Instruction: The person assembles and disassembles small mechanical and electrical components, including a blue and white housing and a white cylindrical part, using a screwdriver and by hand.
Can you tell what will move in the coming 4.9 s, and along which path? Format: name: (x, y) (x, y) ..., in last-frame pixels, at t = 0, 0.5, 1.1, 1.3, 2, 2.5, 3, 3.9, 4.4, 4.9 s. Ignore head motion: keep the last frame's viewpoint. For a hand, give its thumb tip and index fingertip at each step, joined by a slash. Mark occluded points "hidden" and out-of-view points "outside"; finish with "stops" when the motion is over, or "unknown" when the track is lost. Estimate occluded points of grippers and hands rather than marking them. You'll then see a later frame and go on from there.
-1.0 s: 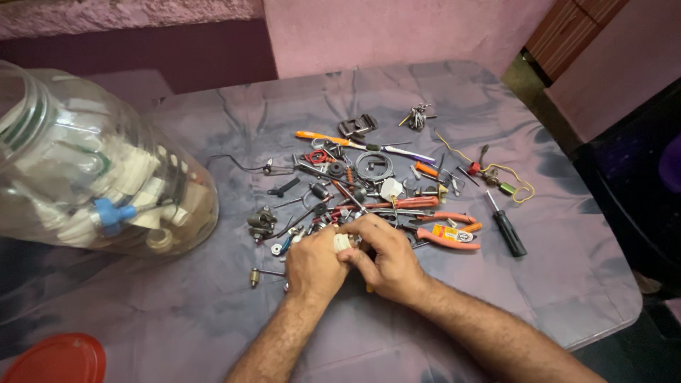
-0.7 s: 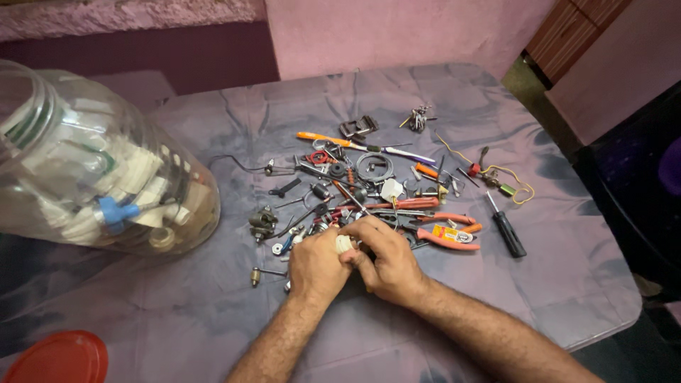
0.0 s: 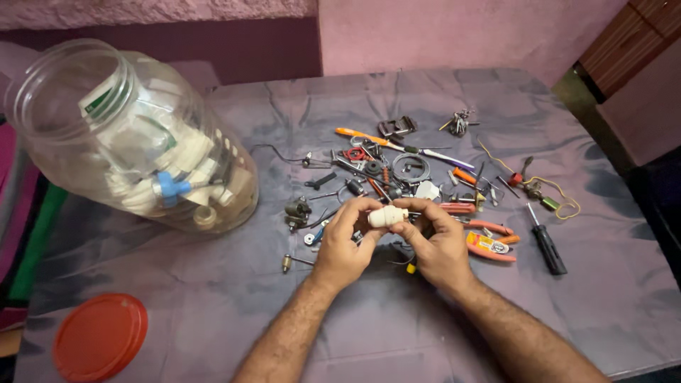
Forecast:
screwdriver with yellow cap: (400, 264) (398, 262) (395, 258) (393, 258) (399, 261) (404, 265) (404, 268) (404, 261) (406, 270) (416, 274)
right hand: (394, 224)/(396, 204) (390, 228)/(391, 207) (392, 222)/(394, 202) (393, 220)/(393, 202) (394, 219)/(393, 207) (396, 218)/(393, 211) (394, 221)/(393, 214) (396, 218)/(394, 207) (393, 224)/(389, 224) (397, 223)/(386, 242)

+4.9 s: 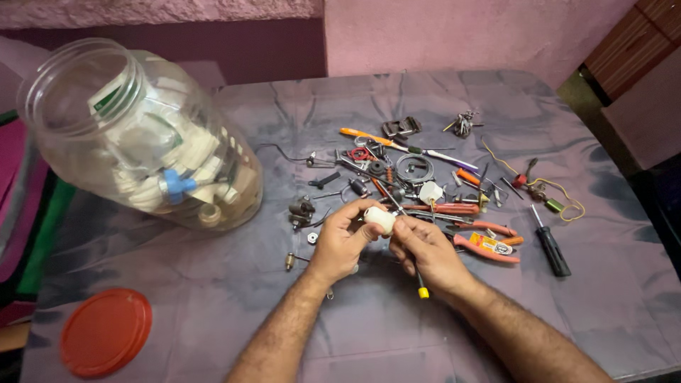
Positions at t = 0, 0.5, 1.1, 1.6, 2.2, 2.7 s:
white cylindrical bulb holder: (380, 219) (382, 221) (383, 220) (366, 207) (366, 205) (371, 203)
left hand: (381, 227)/(382, 211) (379, 226)/(383, 210) (381, 224)/(386, 211) (346, 197)/(358, 196) (357, 203)/(365, 191) (364, 203)/(367, 190)
right hand: (398, 222)/(388, 241) (403, 216)/(395, 246) (404, 218)/(394, 240) (403, 221)/(396, 212) (379, 249)/(385, 206) (383, 249)/(391, 204)

